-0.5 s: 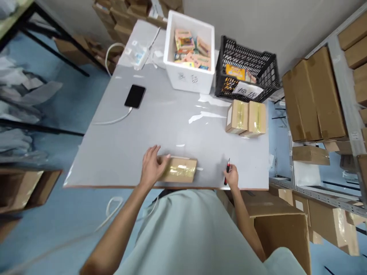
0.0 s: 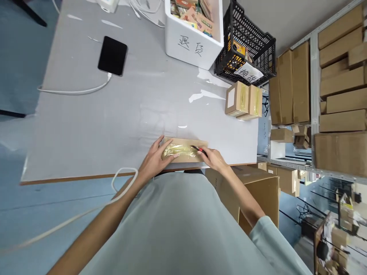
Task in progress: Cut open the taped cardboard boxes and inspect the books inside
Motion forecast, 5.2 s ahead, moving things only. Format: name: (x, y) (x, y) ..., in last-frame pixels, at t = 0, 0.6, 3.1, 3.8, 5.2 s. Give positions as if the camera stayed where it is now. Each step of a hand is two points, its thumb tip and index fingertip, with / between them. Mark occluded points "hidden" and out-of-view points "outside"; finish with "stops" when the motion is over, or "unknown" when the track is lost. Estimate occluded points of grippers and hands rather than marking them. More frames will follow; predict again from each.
long cardboard box with yellowish tape: (183, 150) (183, 151) (193, 150) (195, 149) (203, 147)
red and black utility knife: (202, 151) (184, 154) (218, 154) (221, 155) (222, 147)
left hand: (177, 156)/(171, 140) (176, 157)/(175, 139) (182, 142)/(174, 140) (183, 142)/(176, 140) (190, 142)/(190, 138)
right hand: (199, 152)/(196, 151) (179, 155)/(179, 153) (216, 154)/(209, 154) (218, 154)/(212, 153) (218, 149)/(218, 145)

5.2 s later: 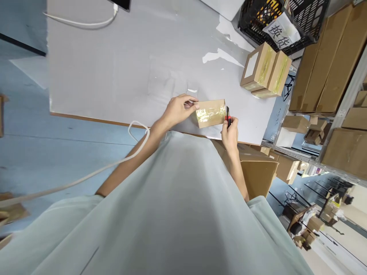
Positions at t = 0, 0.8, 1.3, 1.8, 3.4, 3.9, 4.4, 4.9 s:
red and black utility knife: (228, 118) (202, 122) (199, 122) (197, 128) (220, 118) (224, 125) (224, 120) (225, 129)
left hand: (197, 105)/(198, 102) (197, 106)/(200, 105) (198, 106)/(201, 106) (196, 105)/(198, 104) (223, 130)/(217, 117) (221, 130)/(218, 115) stops
right hand: (223, 120)/(224, 116) (201, 124)/(198, 120) (200, 127)/(199, 127) (197, 132)/(191, 132) (220, 119)/(216, 119) (225, 128)/(222, 127) (222, 120)/(221, 118) (224, 128)/(221, 129)

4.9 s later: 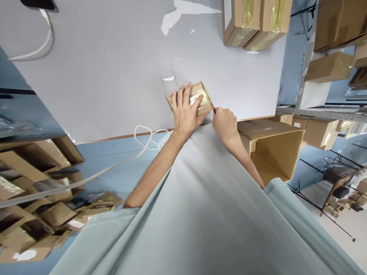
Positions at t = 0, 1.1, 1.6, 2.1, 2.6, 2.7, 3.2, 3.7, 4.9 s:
long cardboard box with yellowish tape: (190, 101) (182, 106) (184, 107) (184, 106) (184, 104) (183, 105) (185, 108) hidden (183, 108)
red and black utility knife: (215, 111) (211, 105) (178, 112) (174, 110) (191, 105) (215, 104) (225, 107) (229, 108) (206, 105)
left hand: (211, 113)/(204, 95) (163, 115)/(158, 107) (170, 116)/(165, 103) (171, 115)/(166, 101) (168, 113)/(165, 101) (167, 113)/(164, 102) (179, 102)/(167, 100) unknown
right hand: (212, 110)/(212, 112) (205, 105)/(206, 108) (175, 115)/(178, 112) (172, 112)/(175, 108) (173, 110)/(177, 109) (197, 107)/(200, 108) (213, 109)/(212, 109) (221, 107)/(217, 108) (193, 109)/(199, 101)

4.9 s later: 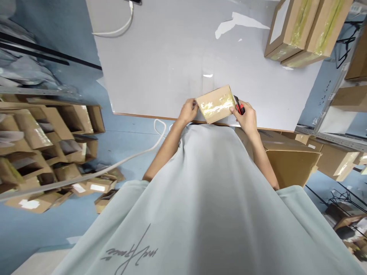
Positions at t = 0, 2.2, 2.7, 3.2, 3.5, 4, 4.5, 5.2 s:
long cardboard box with yellowish tape: (216, 105) (221, 108) (223, 108) (226, 103) (224, 101) (224, 104) (223, 105) (226, 106)
red and black utility knife: (239, 106) (208, 125) (223, 127) (246, 115) (245, 117) (244, 111) (243, 111) (258, 120)
left hand: (201, 100)/(199, 99) (204, 101)/(205, 101) (207, 99)/(206, 98) (230, 103)/(230, 95) (240, 109)/(240, 100) (239, 118)/(242, 103) (240, 120)/(242, 105) (237, 120)/(239, 100)
right hand: (228, 107)/(232, 101) (211, 127)/(209, 128) (223, 128)/(222, 126) (243, 112)/(239, 110) (242, 112)/(238, 111) (243, 112)/(240, 110) (240, 116)/(236, 115) (255, 120)/(255, 118)

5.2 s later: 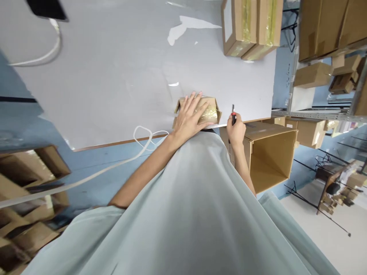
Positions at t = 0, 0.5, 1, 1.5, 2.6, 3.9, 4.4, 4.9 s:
long cardboard box with yellowish tape: (198, 112) (197, 112) (195, 111) (177, 99) (185, 101) (187, 98) stops
red and black utility knife: (233, 117) (241, 102) (233, 109) stops
small peach picture book: hidden hidden hidden (179, 102) (183, 105) (185, 87) (194, 22) outside
left hand: (213, 123)/(209, 103) (171, 124)/(171, 113) (172, 127)/(178, 121) (178, 114)/(185, 113) (189, 119)/(179, 89) (175, 84)/(166, 77) (184, 65)/(158, 51) (146, 18)/(141, 25)
right hand: (231, 117)/(231, 115) (239, 105)/(243, 99) (207, 112)/(210, 99) (205, 98)/(205, 95) (188, 110)/(187, 111) (210, 77)/(201, 81) (212, 60)/(213, 52) (219, 16)/(198, 23)

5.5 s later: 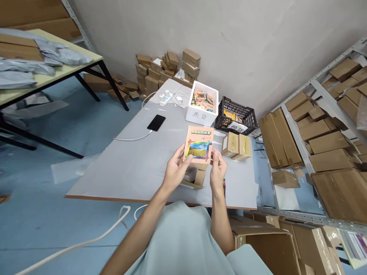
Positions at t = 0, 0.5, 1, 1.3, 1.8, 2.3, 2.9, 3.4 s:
small peach picture book: (198, 145) (189, 146) (184, 147) (184, 145) (193, 143) (211, 144) (216, 147) (216, 147)
left hand: (192, 154)/(188, 142) (173, 153)/(180, 150) (173, 158)/(175, 143) (171, 159)/(174, 143) (184, 156)/(182, 139) (205, 157)/(199, 141) (208, 155)/(204, 147) (208, 160)/(205, 147)
right hand: (215, 152)/(206, 149) (197, 158)/(197, 151) (189, 161)/(190, 152) (192, 162)/(190, 152) (198, 159)/(199, 150) (216, 159)/(215, 149) (222, 159)/(221, 150) (227, 158)/(221, 152)

